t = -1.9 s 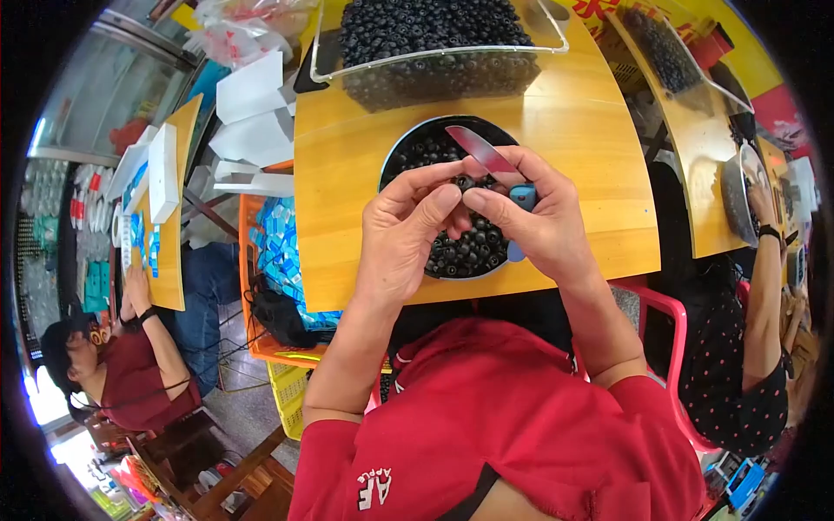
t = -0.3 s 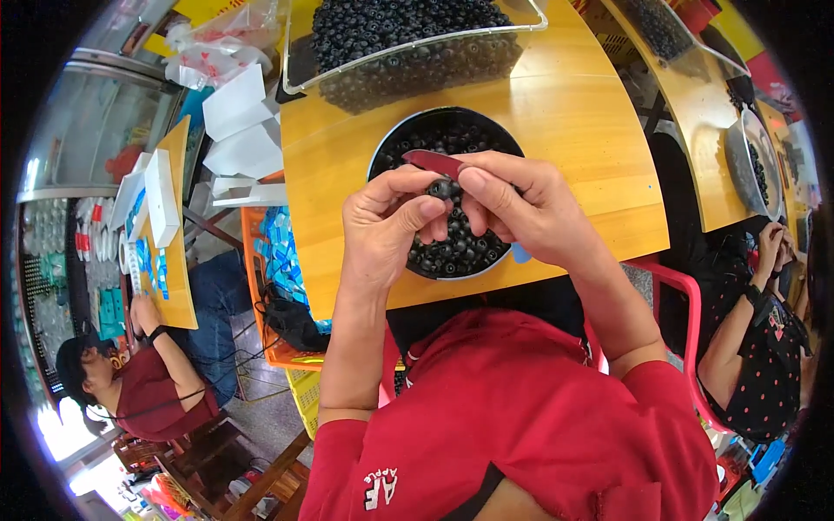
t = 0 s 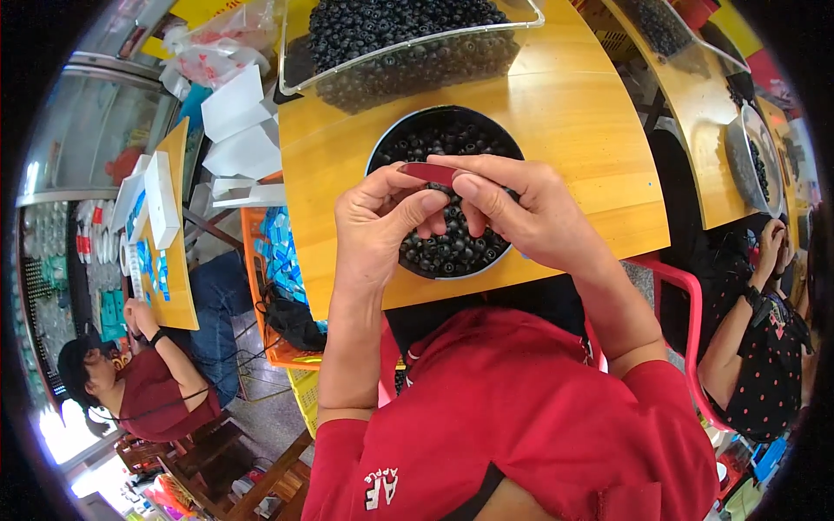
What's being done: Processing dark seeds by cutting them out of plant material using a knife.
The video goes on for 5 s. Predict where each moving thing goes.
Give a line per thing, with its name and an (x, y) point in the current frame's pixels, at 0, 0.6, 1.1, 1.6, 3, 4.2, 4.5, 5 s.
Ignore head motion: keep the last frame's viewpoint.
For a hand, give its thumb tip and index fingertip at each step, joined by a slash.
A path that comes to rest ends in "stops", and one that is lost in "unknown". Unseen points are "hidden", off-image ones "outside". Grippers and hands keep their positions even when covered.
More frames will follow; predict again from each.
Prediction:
round dark seed: (439, 189) (427, 185) (429, 182) (427, 182) (424, 187) (418, 196) (415, 194) (414, 183)
left hand: (436, 195)/(432, 183) (414, 189)/(423, 169) (412, 192)/(426, 171) (409, 192)/(423, 170) (407, 192)/(420, 174) (405, 193)/(406, 167) (403, 207)/(406, 180) (399, 192)/(413, 167)
right hand: (465, 177)/(434, 159) (464, 179)/(433, 154) (472, 175)/(435, 165) (469, 174)/(433, 160) (468, 179)/(429, 165) (457, 194)/(428, 162) (449, 189)/(421, 172) (453, 178)/(422, 159)

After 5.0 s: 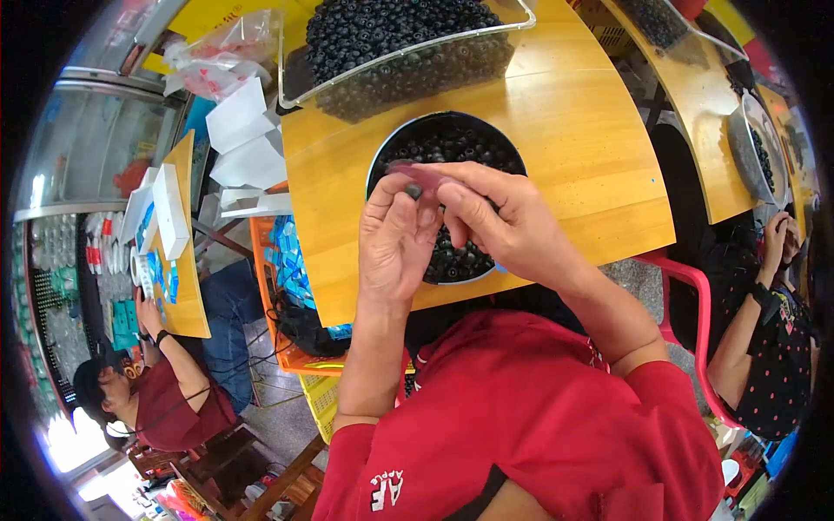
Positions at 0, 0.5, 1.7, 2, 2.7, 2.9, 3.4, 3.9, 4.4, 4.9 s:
small knife with blue handle: (456, 190) (459, 196) (534, 160) (528, 165) (500, 189) (495, 185) (499, 189) (492, 190) (497, 186) (504, 186)
round dark seed: hidden hidden hidden hidden (440, 190) (441, 191) (439, 194) (437, 191) (445, 189) (457, 192)
left hand: (399, 201)/(412, 175) (394, 199)/(412, 172) (447, 220)/(452, 205) (454, 221)/(448, 208) (419, 192)/(425, 174) (423, 194)/(430, 173) (428, 205)/(428, 183) (418, 197)/(424, 175) (429, 186)/(439, 165) (444, 193)/(462, 171)
right hand: (449, 186)/(419, 167) (450, 189)/(421, 169) (535, 157)/(506, 144) (529, 162)/(501, 153) (464, 192)/(450, 172) (458, 189)/(451, 177) (458, 200)/(454, 179) (453, 196)/(444, 174) (458, 197)/(452, 174) (465, 194)/(460, 168)

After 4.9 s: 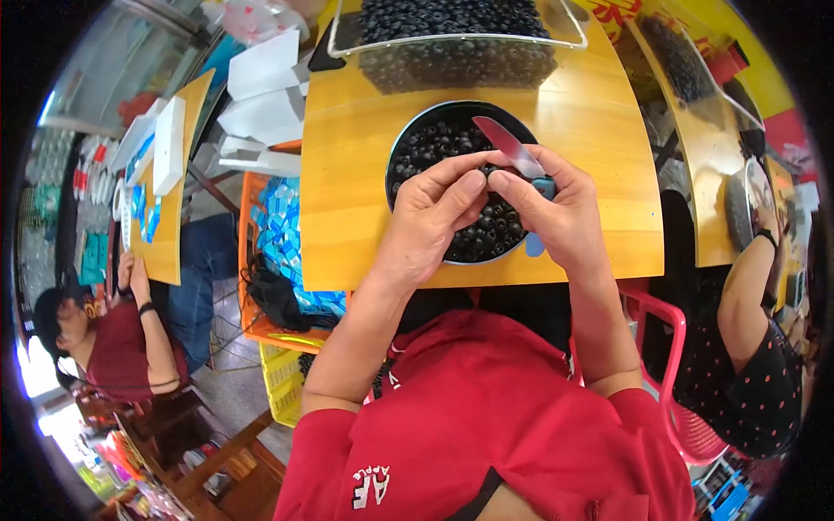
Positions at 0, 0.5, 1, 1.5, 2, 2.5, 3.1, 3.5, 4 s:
small knife with blue handle: (536, 176) (521, 186) (526, 184) (513, 176) (503, 179) (517, 178) (525, 182) (518, 176) (518, 175)
round dark seed: (489, 172) (484, 173) (480, 163) (476, 162) (471, 171) (475, 171) (480, 180) (472, 167) (473, 159)
left hand: (477, 170)/(495, 155) (470, 173)/(489, 166) (467, 168)/(477, 153) (465, 171)/(475, 152) (466, 178)/(472, 156) (467, 174)/(477, 150) (462, 189)/(477, 166) (462, 171)/(483, 146) (458, 161)/(482, 155)
right hand: (498, 174)/(496, 151) (523, 190)/(504, 148) (520, 188)/(507, 149) (507, 178)/(496, 140) (503, 177)/(486, 143) (514, 176)/(492, 141) (522, 177)/(491, 153) (519, 171)/(489, 140) (516, 170)/(489, 136)

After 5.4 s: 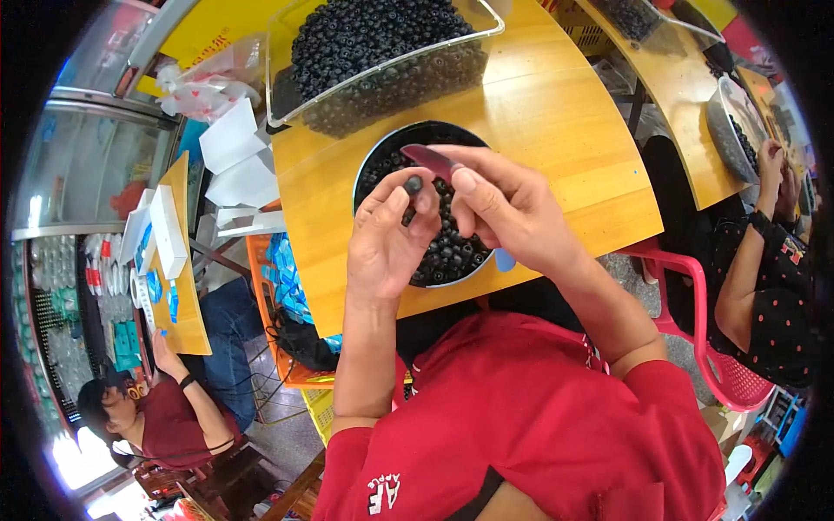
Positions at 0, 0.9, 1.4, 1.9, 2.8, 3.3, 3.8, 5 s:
small knife with blue handle: (467, 180) (477, 172) (458, 169) (439, 194) (446, 207) (457, 181) (450, 184) (443, 196)
round dark seed: (413, 185) (425, 185) (399, 192) (398, 195) (405, 195) (408, 195) (393, 188) (405, 206)
left hand: (395, 196)/(416, 170) (415, 196)/(424, 171) (389, 199)/(402, 174) (382, 197)/(408, 176) (411, 221)/(417, 197) (394, 208)/(410, 182) (379, 189)/(403, 181) (403, 213)/(401, 183)
right hand: (458, 174)/(426, 158) (436, 179)/(431, 159) (433, 176)/(418, 157) (431, 195)/(405, 165) (436, 205)/(401, 186) (451, 183)/(420, 160) (445, 184)/(418, 167) (435, 190)/(405, 178)

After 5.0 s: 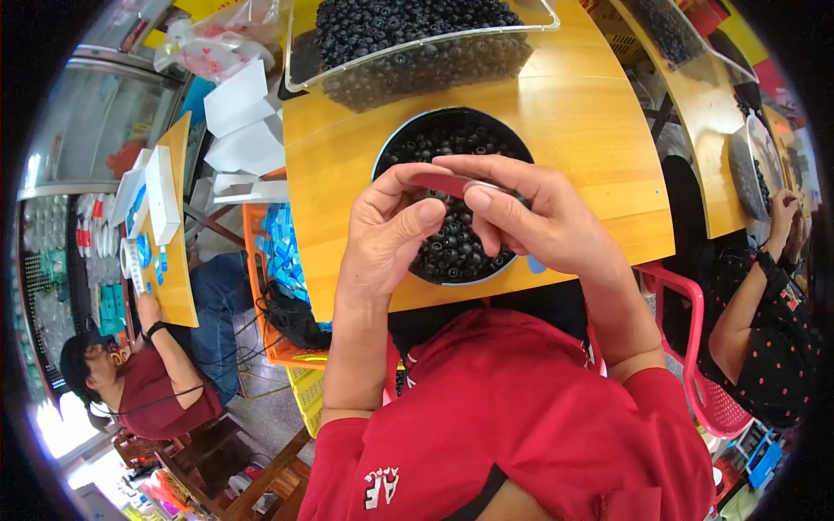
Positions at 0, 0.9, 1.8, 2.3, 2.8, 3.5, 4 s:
small knife with blue handle: (482, 193) (484, 180) (484, 181) (482, 190) (525, 154) (531, 163) (506, 171)
round dark seed: (437, 197) (430, 180) (433, 178) (403, 184) (374, 190) hidden hidden
left hand: (434, 204)/(434, 170) (417, 196)/(428, 166) (416, 182)/(437, 156) (429, 185)/(449, 165) (357, 177)/(384, 161) (462, 186)/(458, 165) (454, 184)/(457, 153)
right hand: (476, 186)/(441, 167) (475, 180)/(446, 158) (477, 174)/(443, 145) (475, 181)/(442, 158) (523, 151)/(493, 124) (531, 158)/(500, 143) (489, 161)/(469, 173)

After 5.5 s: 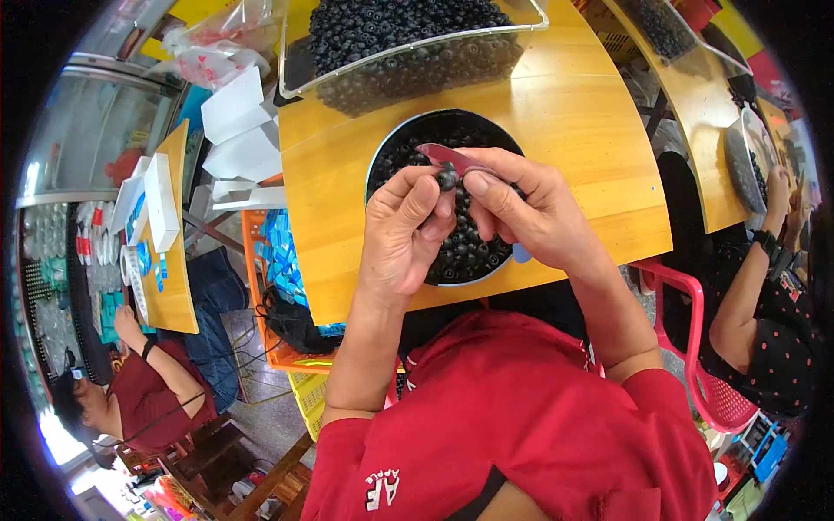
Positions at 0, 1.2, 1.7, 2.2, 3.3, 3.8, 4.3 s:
small knife with blue handle: (485, 175) (484, 177) (495, 163) (492, 165) (501, 162) (477, 177) (484, 191)
left hand: (417, 182)/(437, 174) (403, 172)/(432, 167) (438, 190)/(448, 168) (419, 182)/(438, 167) (327, 263)/(348, 242) (303, 364)/(292, 354) (438, 205)/(437, 166)
right hand: (477, 182)/(443, 155) (473, 177)/(440, 149) (474, 163)/(457, 134) (480, 163)/(458, 130) (497, 165)/(473, 134) (474, 186)/(452, 172) (472, 194)/(442, 178)

